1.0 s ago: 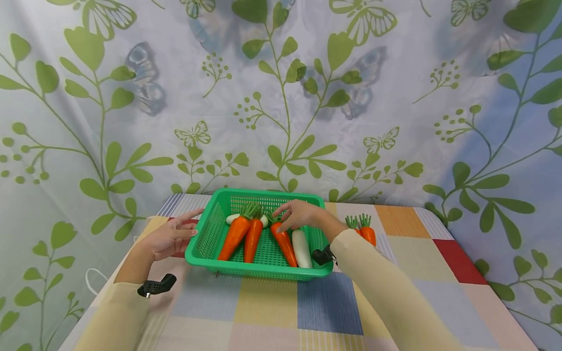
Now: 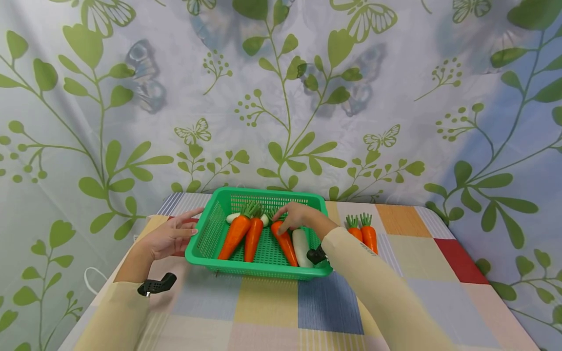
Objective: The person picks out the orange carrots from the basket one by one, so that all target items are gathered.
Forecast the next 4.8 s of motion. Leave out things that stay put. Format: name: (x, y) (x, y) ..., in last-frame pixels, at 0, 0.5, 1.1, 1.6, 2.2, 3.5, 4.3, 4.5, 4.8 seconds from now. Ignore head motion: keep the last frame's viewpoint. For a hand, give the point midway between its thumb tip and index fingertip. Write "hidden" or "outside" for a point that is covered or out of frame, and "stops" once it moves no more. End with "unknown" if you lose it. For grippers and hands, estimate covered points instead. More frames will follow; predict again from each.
orange carrot: (284, 241) (284, 240) (285, 239) (286, 237) (288, 233) (292, 223) (309, 219) (315, 219) (323, 219)
right hand: (280, 229) (280, 230) (281, 228) (282, 227) (285, 220) (291, 206) (314, 201) (321, 201) (329, 201)

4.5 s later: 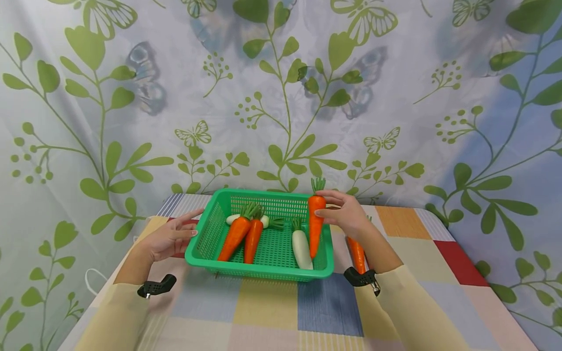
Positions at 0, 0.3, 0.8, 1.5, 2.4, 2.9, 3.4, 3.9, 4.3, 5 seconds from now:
orange carrot: (316, 221) (324, 221) (339, 225) (367, 240) (386, 247) stops
right hand: (322, 203) (331, 203) (350, 207) (381, 219) (393, 229) (391, 232) stops

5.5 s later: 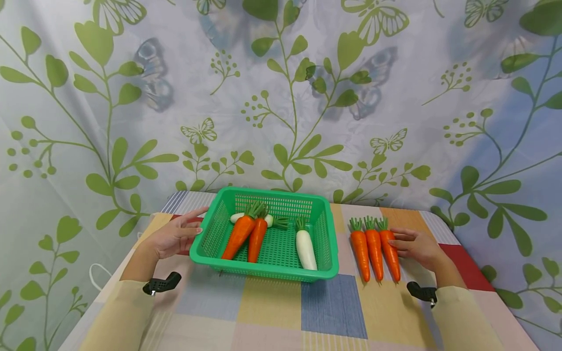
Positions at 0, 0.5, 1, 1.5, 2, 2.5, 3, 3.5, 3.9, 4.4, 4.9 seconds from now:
right hand: (396, 236) (397, 236) (396, 236) (397, 237) (398, 235) (383, 227) (358, 224) (329, 222) (309, 215) (287, 210) (273, 210)

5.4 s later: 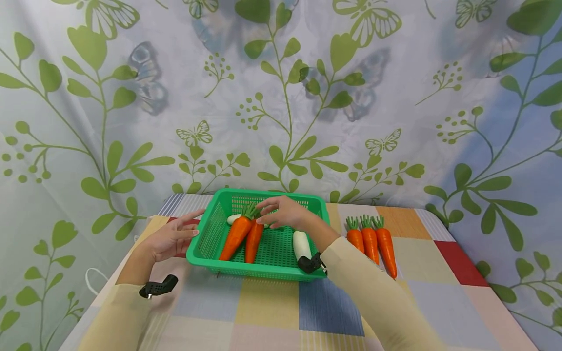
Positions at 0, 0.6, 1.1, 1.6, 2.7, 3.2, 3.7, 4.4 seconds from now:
right hand: (262, 216) (255, 219) (251, 222) (245, 224) (239, 222) (238, 220) (236, 218) (245, 210)

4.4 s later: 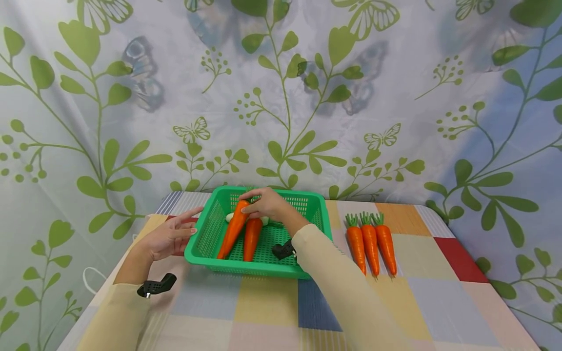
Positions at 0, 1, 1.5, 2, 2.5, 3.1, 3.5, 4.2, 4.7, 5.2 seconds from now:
orange carrot: (235, 226) (258, 213) (278, 211) (295, 209) (313, 210) (329, 219) (349, 222) (383, 236) (395, 240) (404, 244)
right hand: (245, 206) (270, 192) (288, 190) (304, 187) (322, 188) (339, 197) (361, 202) (395, 214) (405, 220) (411, 225)

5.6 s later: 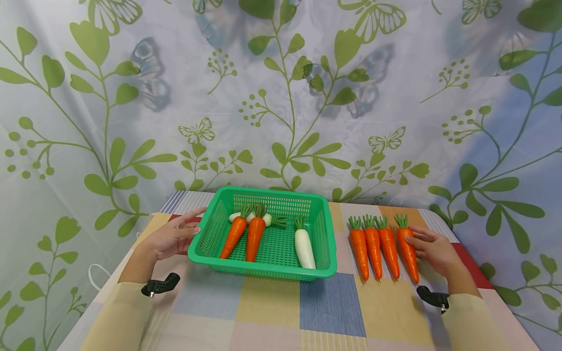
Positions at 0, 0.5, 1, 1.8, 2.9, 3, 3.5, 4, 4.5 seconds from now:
right hand: (414, 233) (410, 233) (408, 232) (408, 232) (410, 233) (410, 233) (403, 228) (383, 227) (364, 225)

